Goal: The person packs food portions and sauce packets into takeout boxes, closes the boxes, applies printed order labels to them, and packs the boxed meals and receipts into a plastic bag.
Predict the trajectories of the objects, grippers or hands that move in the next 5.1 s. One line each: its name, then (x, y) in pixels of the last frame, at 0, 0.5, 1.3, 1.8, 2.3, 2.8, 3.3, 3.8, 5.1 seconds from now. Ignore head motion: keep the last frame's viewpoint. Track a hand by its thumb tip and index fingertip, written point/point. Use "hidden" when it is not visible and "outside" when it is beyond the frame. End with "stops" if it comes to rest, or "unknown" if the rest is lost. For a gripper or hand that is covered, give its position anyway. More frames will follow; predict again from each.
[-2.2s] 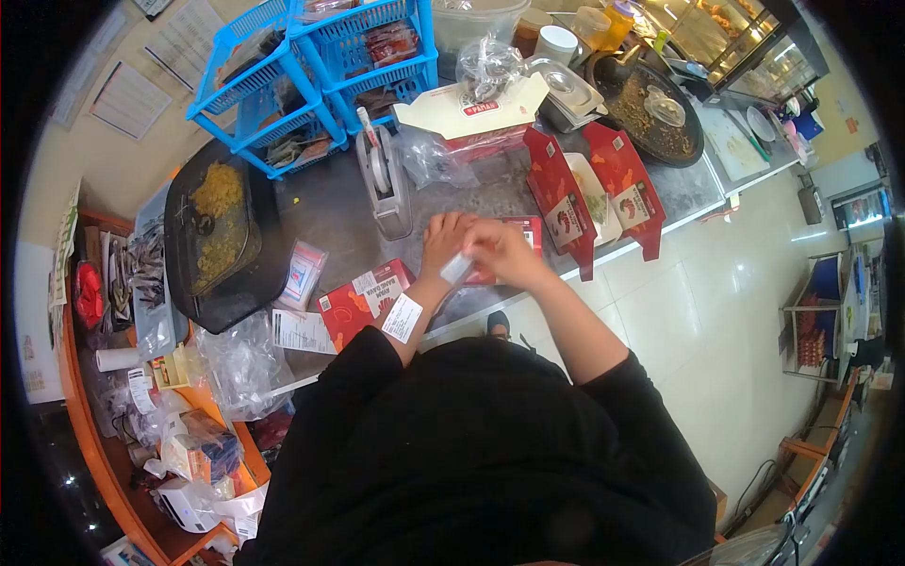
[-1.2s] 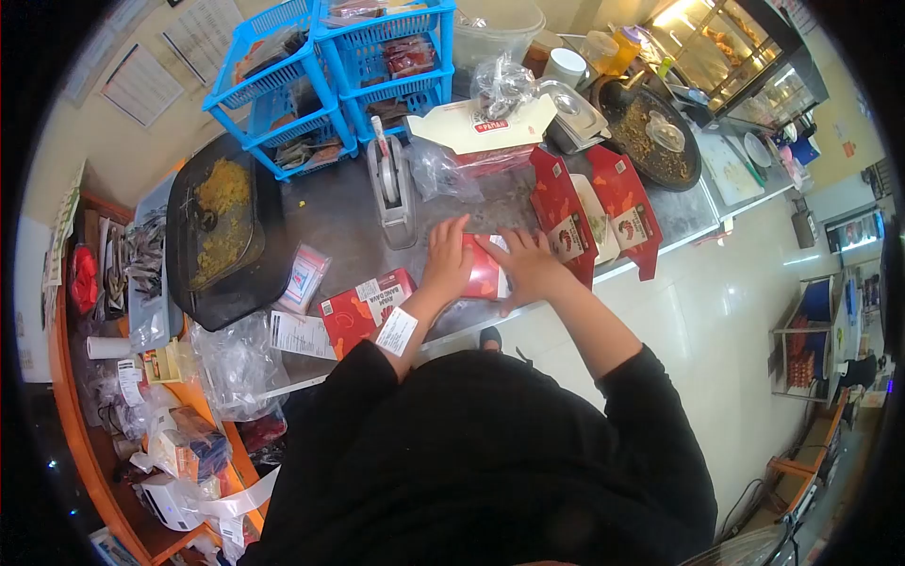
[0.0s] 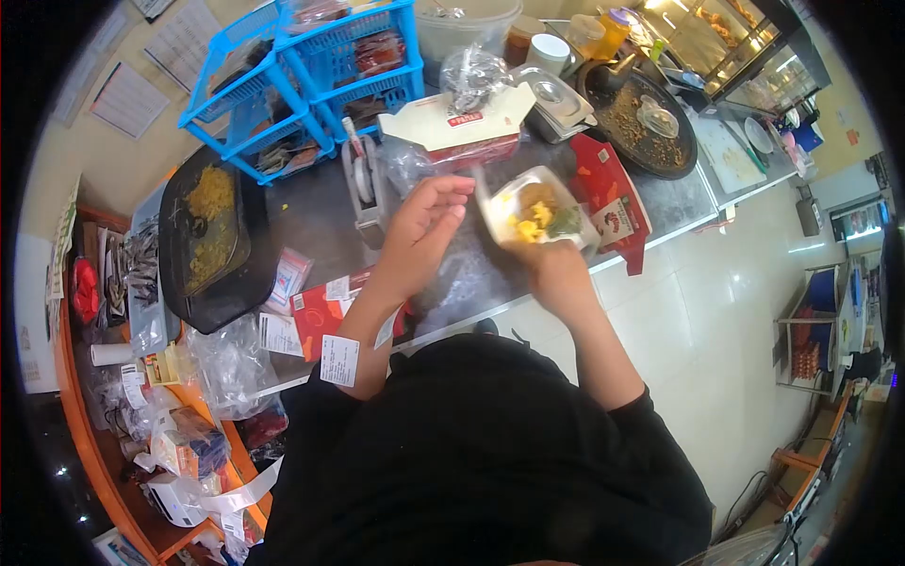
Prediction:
red takeout box: (537, 215) (543, 236) (543, 236) (515, 238) (516, 236) (508, 239) (496, 243) (494, 244) (504, 252)
small white order label: (385, 331) (479, 318) (568, 291) (546, 256) (532, 235) (500, 197) (489, 201) (487, 201) (501, 221)
small white order label: (338, 359) (440, 344) (411, 399) (416, 429) (426, 422) (432, 384) (397, 374) (421, 366) (440, 350)
left hand: (459, 212)/(467, 185) (543, 182)/(540, 155) (442, 219)/(434, 197) (484, 313)/(489, 307) (486, 293)/(485, 286) (474, 260)/(444, 246) (453, 257)/(436, 249) (456, 252)/(435, 246) (499, 255)/(474, 222)
right hand: (530, 265)/(514, 247) (523, 306)/(523, 259) (561, 302)/(569, 289) (551, 201)/(551, 193) (534, 227)/(538, 229) (549, 244)/(559, 236) (530, 236)/(543, 214) (524, 227)/(530, 215) (509, 232)/(503, 196)

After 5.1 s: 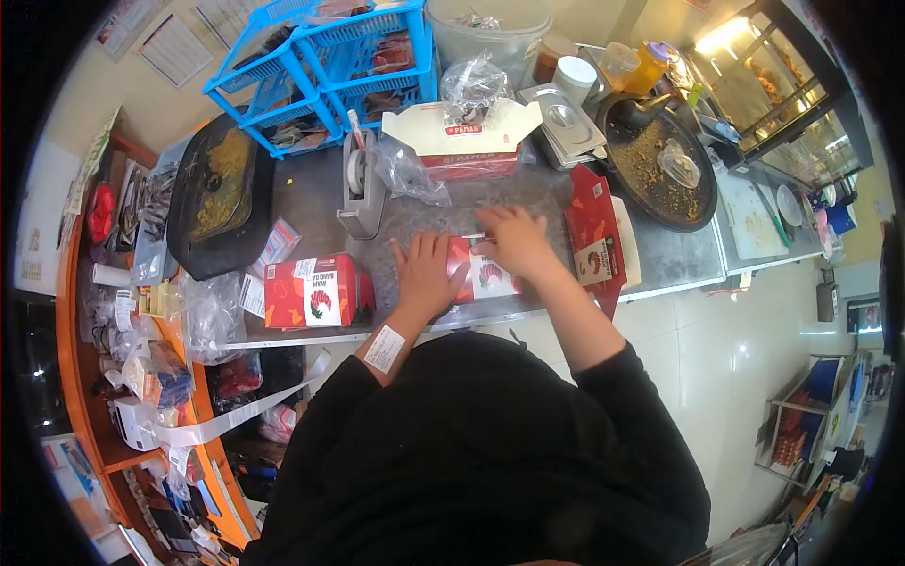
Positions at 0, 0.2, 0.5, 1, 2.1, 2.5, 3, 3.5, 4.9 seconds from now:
red takeout box: (470, 269) (466, 264) (441, 221) (429, 212) stops
red takeout box: (600, 238) (595, 213) (597, 240) (549, 248) (545, 251) (541, 253) (537, 272) stops
small white order label: (477, 238) (476, 239) (461, 219) (438, 187) stops
small white order label: (383, 348) (390, 359) (382, 333) (398, 328) hidden hidden (608, 296) (544, 221) (540, 240)
left hand: (464, 271)/(445, 233) (485, 302)/(490, 254) (455, 261)/(455, 213) (522, 279)/(531, 259) (520, 281)/(519, 266) (526, 286)/(529, 275) (498, 305)/(507, 291) (501, 277)/(482, 258) (530, 273)/(517, 230)
right hand: (478, 250)/(481, 213) (585, 215)/(628, 181) (589, 260)/(582, 244) (434, 321)/(424, 290) (582, 269)/(595, 247) (580, 276)/(583, 266) (606, 299)/(613, 281) (571, 263)/(583, 251) (542, 243)/(542, 220)

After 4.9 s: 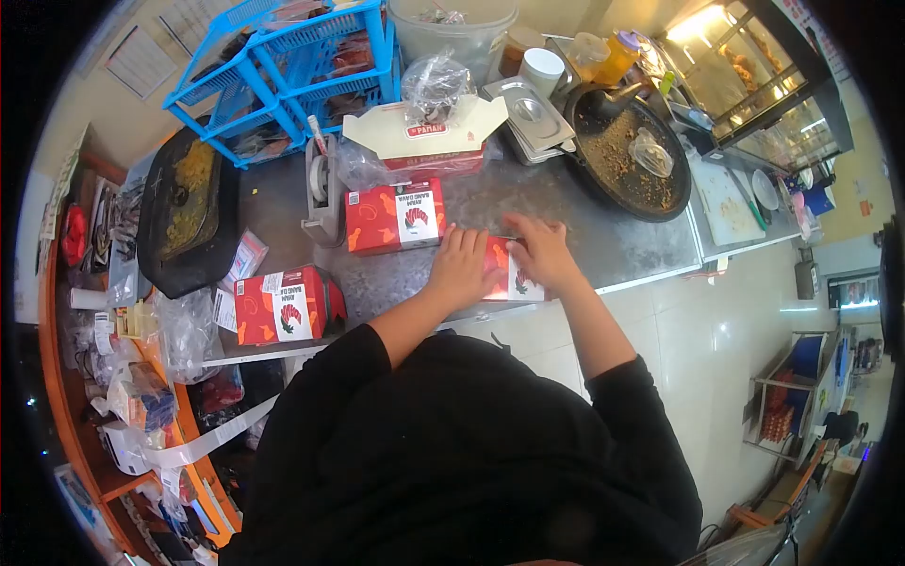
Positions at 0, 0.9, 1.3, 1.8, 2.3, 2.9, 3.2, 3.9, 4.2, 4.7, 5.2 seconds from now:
red takeout box: (502, 269) (432, 297) (377, 292) (151, 282) (90, 339) (146, 381) (151, 372) (149, 344) (153, 343) (151, 336) (165, 312)
clear plastic bag: (184, 333) (184, 333) (184, 333) (176, 329) (152, 363) (144, 378) (177, 363) (159, 375) (158, 373) (186, 351) (164, 352)
left hand: (500, 273)/(484, 230) (346, 299)/(284, 259) (171, 368)/(146, 378) (162, 337)/(167, 337) (143, 394)/(139, 400) (148, 415)/(147, 415) (179, 409)/(186, 408) (162, 422)/(166, 426) (157, 420)/(160, 424) (192, 417)/(192, 412) (157, 392)/(164, 393)
right hand: (511, 243)/(510, 219) (477, 319)/(442, 256) (430, 313)/(398, 248) (209, 299)/(167, 214) (119, 349)/(82, 301) (179, 384)/(149, 361) (172, 386)/(155, 342) (159, 358)/(150, 320) (168, 356)/(158, 314) (164, 343)/(152, 300) (181, 323)/(165, 279)

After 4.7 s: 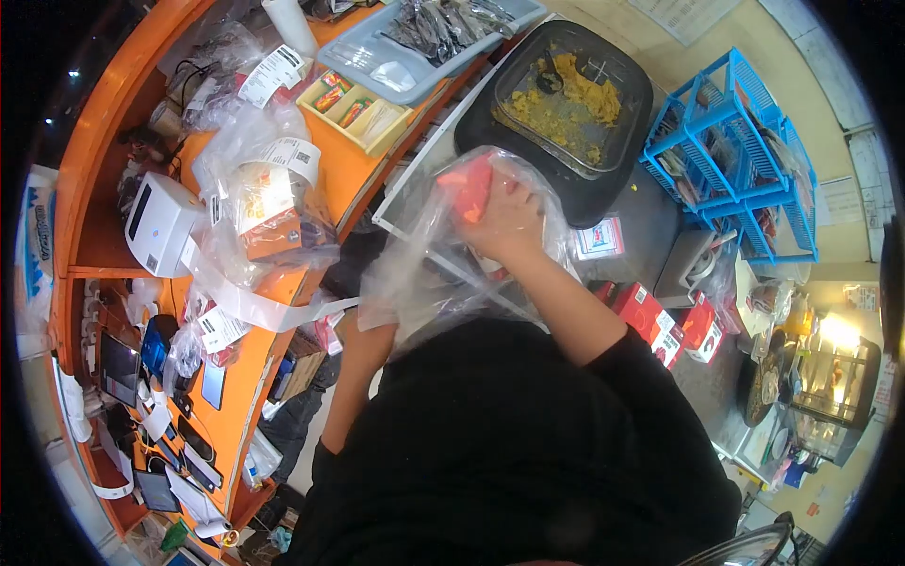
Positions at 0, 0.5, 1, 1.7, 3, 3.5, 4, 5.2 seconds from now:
red takeout box: (636, 317) (636, 317) (636, 317) (636, 317) (564, 250) (546, 204) stops
red takeout box: (646, 320) (646, 320) (633, 325) (459, 252) (451, 234) (451, 234) (451, 234) hidden
red takeout box: (700, 328) (700, 328) (700, 328) (700, 328) (700, 328) (700, 328) (698, 325) (467, 232)
red takeout box: (474, 201) (511, 195) (542, 202) (542, 202) (542, 202) hidden hidden hidden
clear plastic bag: (460, 243) (469, 236) (487, 233) (510, 249) (523, 252) (558, 244) (573, 241) (514, 245)
left hand: (393, 319)/(390, 311) (388, 262)/(398, 272) (401, 256)/(370, 249) (435, 295)/(443, 283) (491, 275)/(483, 210) (480, 253)/(473, 207) (497, 203)/(498, 177) (481, 324)/(496, 279)
right hand: (462, 218)/(499, 160) (494, 217)/(527, 158) (633, 368)/(651, 293) (450, 269)/(480, 203) (565, 306)/(576, 211) (660, 274)/(678, 241) (687, 360)/(724, 311) (493, 282)/(504, 215)

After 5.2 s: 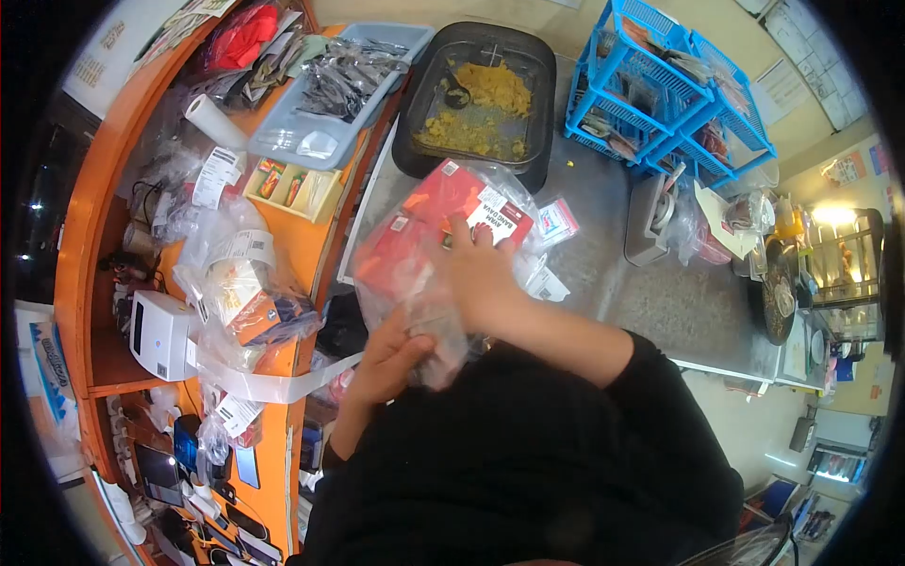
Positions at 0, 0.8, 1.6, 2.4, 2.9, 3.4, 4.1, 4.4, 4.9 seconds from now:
red takeout box: (474, 208) (477, 212) (466, 197) (460, 222) (464, 235) (463, 228) (447, 195) stops
red takeout box: (406, 265) (411, 249) (404, 248) (391, 264) (386, 271) (381, 230) (376, 202) stops
clear plastic bag: (441, 262) (447, 241) (441, 221) (435, 247) (451, 266) (444, 245) (439, 226) (435, 209) (412, 181)
left hand: (428, 341)/(434, 297) (418, 278)/(410, 223) (280, 237)/(279, 201) (335, 244)/(336, 204) (418, 330)/(398, 313) (396, 306)/(402, 307) (449, 296)/(440, 297) (469, 272)/(447, 218) (228, 140)/(211, 126)
right hand: (441, 301)/(430, 239) (527, 243)/(534, 203) (573, 203)/(558, 149) (508, 259)/(507, 240) (513, 287)/(514, 266) (506, 285)/(511, 275) (522, 297)/(504, 269) (497, 219)/(501, 194) (548, 92)/(498, 125)

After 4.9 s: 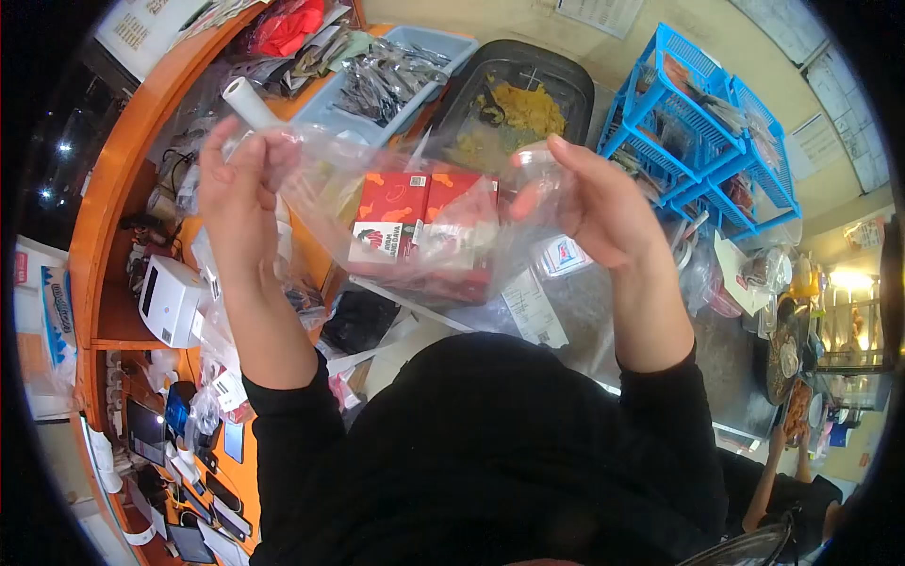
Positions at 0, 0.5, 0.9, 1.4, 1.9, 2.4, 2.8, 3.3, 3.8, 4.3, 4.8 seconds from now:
red takeout box: (460, 226) (465, 247) (481, 237) (467, 220) (531, 98) (499, 188) (482, 235) (468, 273) (501, 250) stops
red takeout box: (389, 222) (396, 239) (403, 224) (427, 261) (476, 252) (446, 285) (430, 302) (416, 317) (423, 313) stops
clear plastic bag: (421, 212) (435, 203) (439, 239) (430, 227) (514, 196) (472, 238) (454, 257) (439, 272) (449, 260) (446, 280) (448, 276)
long printed receipt: (532, 307) (532, 307) (532, 307) (532, 307) (533, 301) (533, 297) (534, 294) (551, 245) (497, 276) stops
left hand: (253, 143)/(239, 125) (405, 299)/(289, 159) (454, 246)/(452, 211) (397, 184)/(391, 175) (430, 70)/(429, 53) unknown
right hand: (567, 139)/(512, 168) (412, 144)/(414, 135) (337, 310)/(357, 281) (545, 277)/(553, 249) (496, 222)/(518, 180) (482, 278)/(494, 244) (529, 312)/(548, 289) (546, 257)/(548, 239) (557, 270)/(579, 248) (686, 289)/(680, 293) (664, 306)/(662, 318)

